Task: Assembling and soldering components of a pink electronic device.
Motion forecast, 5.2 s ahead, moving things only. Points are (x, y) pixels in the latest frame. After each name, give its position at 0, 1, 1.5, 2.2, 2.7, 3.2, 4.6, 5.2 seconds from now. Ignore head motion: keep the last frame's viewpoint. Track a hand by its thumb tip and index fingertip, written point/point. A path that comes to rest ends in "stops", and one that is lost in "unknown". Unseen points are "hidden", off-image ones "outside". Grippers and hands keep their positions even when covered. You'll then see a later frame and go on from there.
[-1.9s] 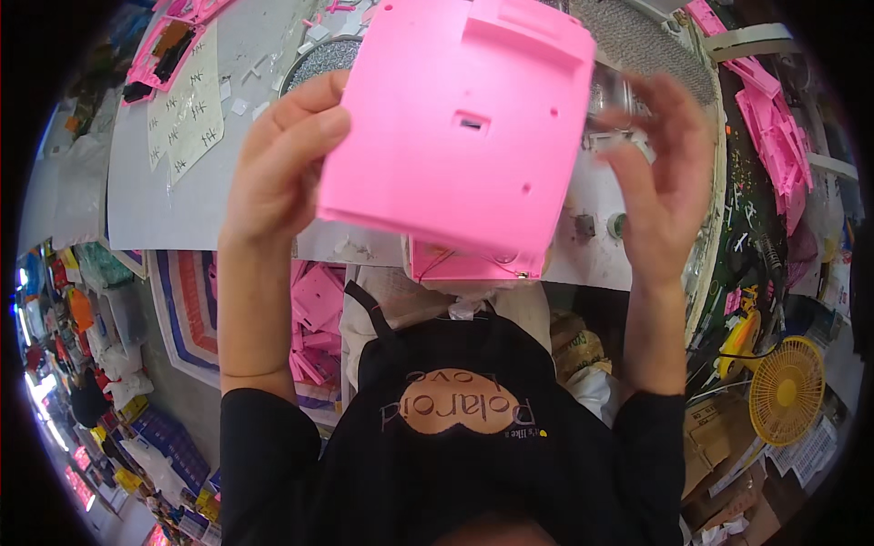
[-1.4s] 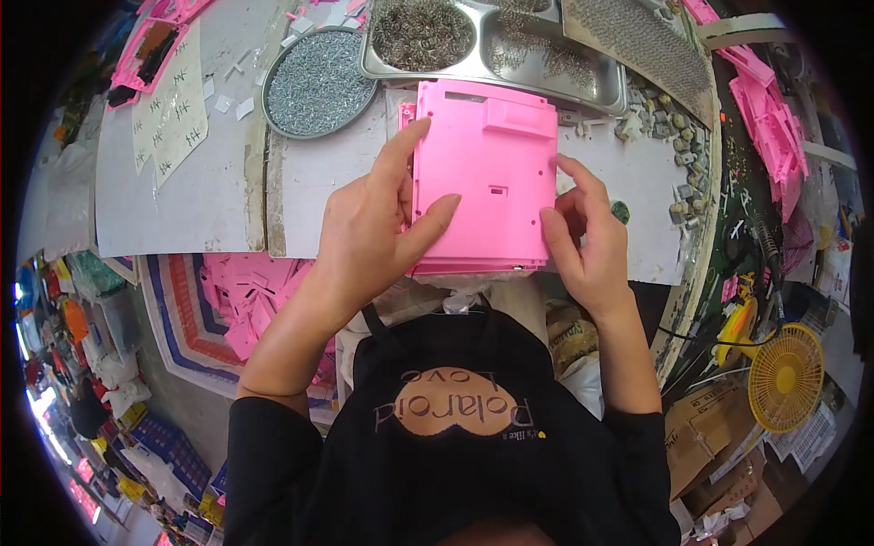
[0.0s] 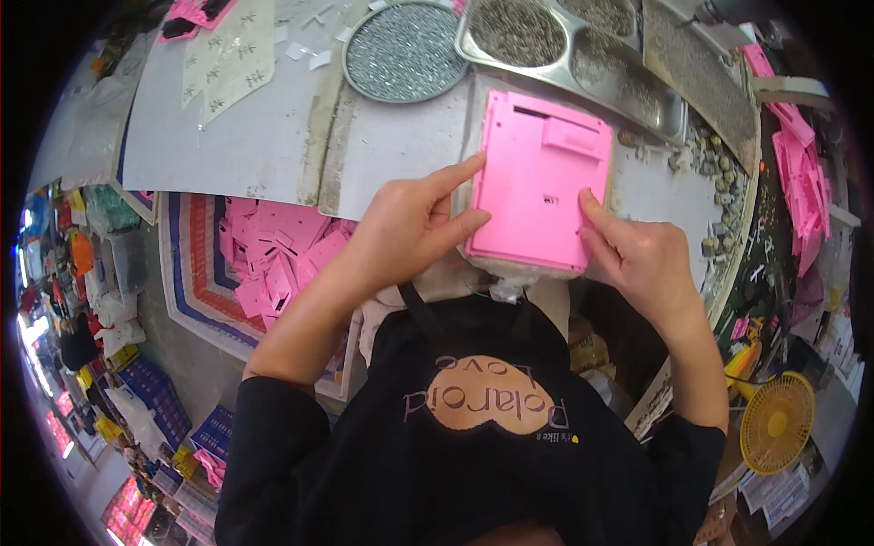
grey electric screwdriver: (737, 11) (737, 11) (737, 11) (737, 11) (737, 11) (737, 11) (696, 6) (792, 238)
left hand: (478, 212)/(475, 160) (400, 59)/(383, 66) (503, 125)/(480, 122) (402, 64)/(389, 58) (391, 49)/(373, 55) (566, 237)/(566, 227) (408, 80)/(399, 74) (505, 142)/(485, 133)
right hand: (592, 236)/(587, 197) (562, 68)/(564, 63) (607, 118)/(609, 112) (420, 26)/(429, 24) (594, 165)/(600, 157) (588, 199)/(595, 189) unknown

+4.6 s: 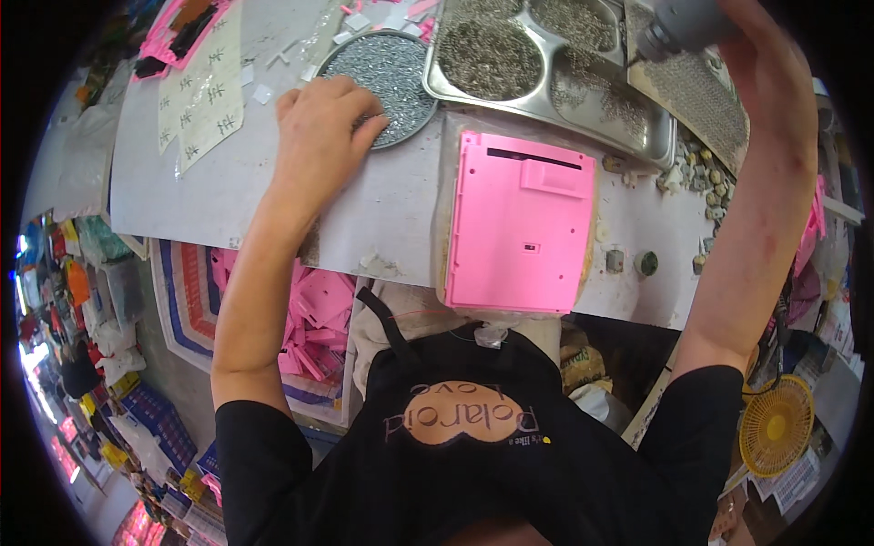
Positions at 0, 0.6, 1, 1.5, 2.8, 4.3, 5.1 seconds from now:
grey electric screwdriver: (690, 23) (789, 302) (770, 396) (766, 346) (695, 409) (728, 294) (734, 171)
left hand: (378, 117)/(368, 112) (479, 185)/(457, 178) (543, 285)/(548, 282) (454, 139)/(440, 112) (471, 189)/(471, 170) (525, 278)/(516, 265) (527, 277)/(518, 268)

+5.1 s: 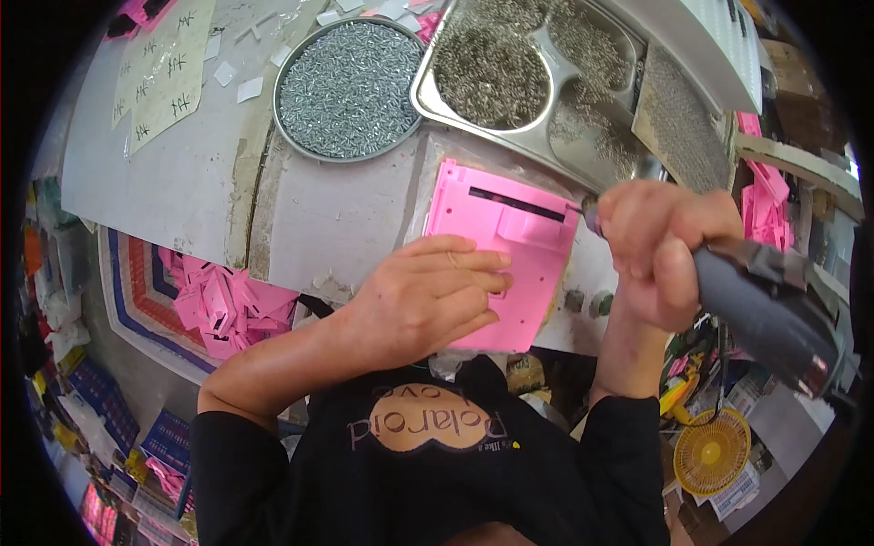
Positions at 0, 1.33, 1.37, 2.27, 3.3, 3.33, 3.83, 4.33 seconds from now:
grey electric screwdriver: (731, 293) (657, 485) (658, 484) (675, 482) (678, 487) (678, 487) (697, 413) (670, 205)
left hand: (488, 318)/(481, 311) (483, 343)/(472, 336) (483, 342)/(472, 335) (482, 334)/(473, 328) (477, 332)/(469, 323) (477, 333)/(471, 324) (430, 292)/(417, 290) (448, 307)/(435, 309)
right hand: (665, 252)/(682, 242) (609, 529)/(638, 470) (612, 529)/(641, 471) (652, 533)/(684, 475) (663, 524)/(691, 470) (664, 525)/(693, 471) (647, 406)/(686, 312) (493, 130)/(527, 143)

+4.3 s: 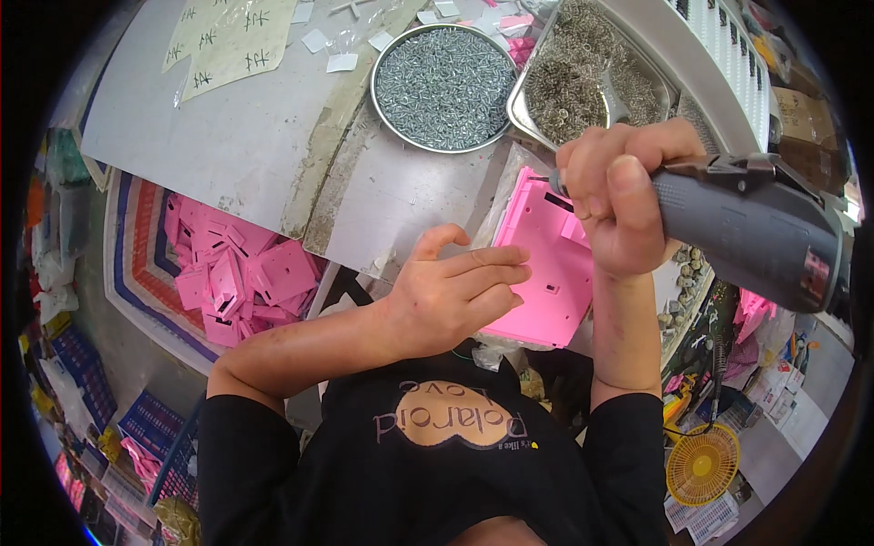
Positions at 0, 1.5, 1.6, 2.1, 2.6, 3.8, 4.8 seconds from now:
grey electric screwdriver: (717, 218) (741, 323) (738, 320) (740, 317) (689, 277) (636, 436) (624, 494)
left hand: (505, 299)/(495, 299) (525, 295)/(522, 276) (525, 295)/(524, 274) (512, 266)/(513, 251) (480, 240)/(459, 236) (465, 110)/(442, 109) (481, 328)/(519, 310)
right hand: (616, 153)/(629, 166) (716, 404)/(714, 347) (720, 409)/(719, 350) (729, 383)/(730, 320) (581, 228)/(614, 220) (549, 403)/(581, 354) (570, 478)/(595, 424)

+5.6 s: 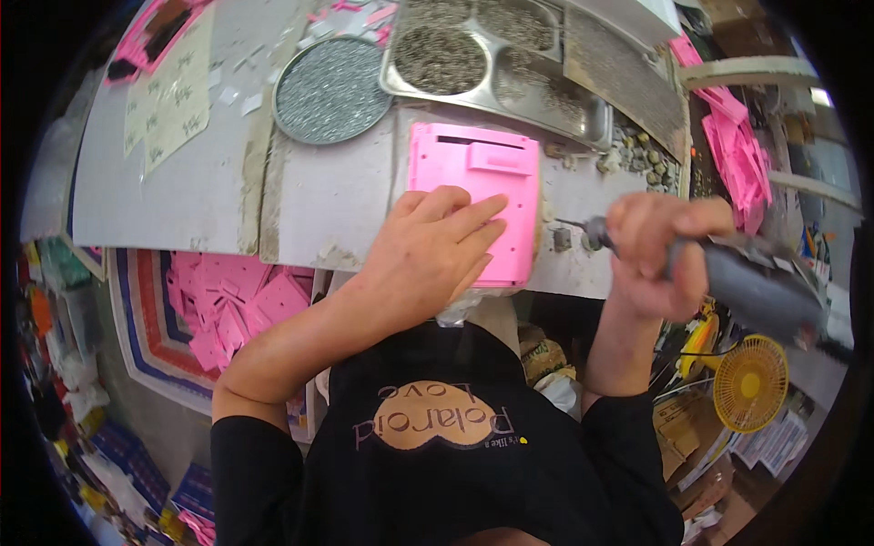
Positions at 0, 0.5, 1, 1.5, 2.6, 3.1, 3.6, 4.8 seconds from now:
grey electric screwdriver: (721, 276) (717, 249) (766, 308) (770, 203) (769, 97) stops
pink housing with circuit board: (168, 23) (168, 23) (168, 23) (168, 23) outside (479, 220) (471, 210) (473, 211)
left hand: (473, 257)/(500, 227) (472, 255)/(497, 224) (503, 174)/(501, 147) (210, 325)/(203, 344) unknown
right hand: (691, 263)/(688, 218) (637, 215)/(635, 202) (735, 291)/(733, 245) (728, 177)/(716, 152) (738, 254)/(750, 216) (548, 181)/(515, 185) (522, 202)/(537, 177) (421, 296)/(428, 277)

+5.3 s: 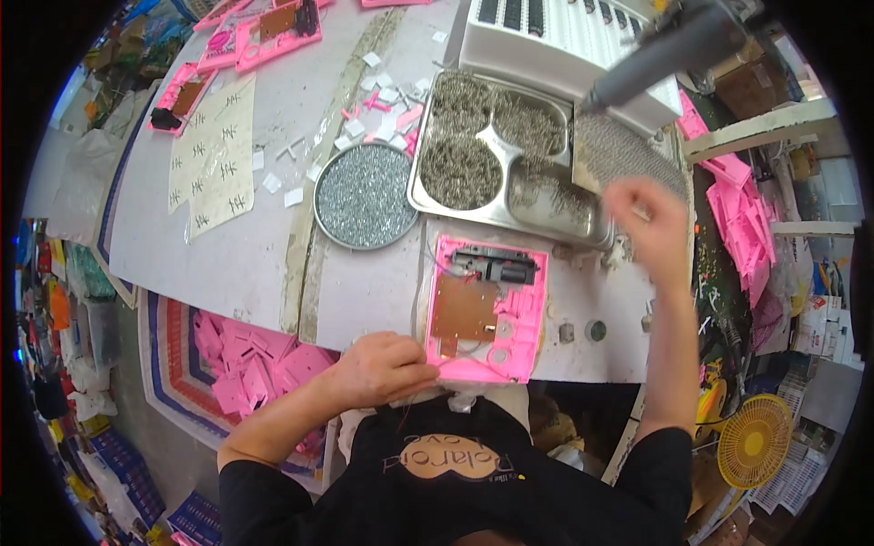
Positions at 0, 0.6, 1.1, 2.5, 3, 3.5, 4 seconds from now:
thin red wire: (408, 407) (412, 410) (415, 412) (435, 404) stops
small white plastic part: hidden hidden hidden (587, 270) (645, 355) (536, 425) (534, 388)
left hand: (426, 382)/(430, 373) (428, 386)/(431, 375) (424, 382)/(429, 371) (555, 213)/(546, 204) (550, 287)/(558, 264) (497, 375)/(503, 371) (500, 371)/(505, 371)
right hand: (609, 203)/(606, 195) (563, 25)/(562, 26) (521, 352)/(523, 343) (598, 281)/(601, 275) (631, 354)/(647, 331) (536, 412)/(541, 423) (530, 393)/(531, 371)

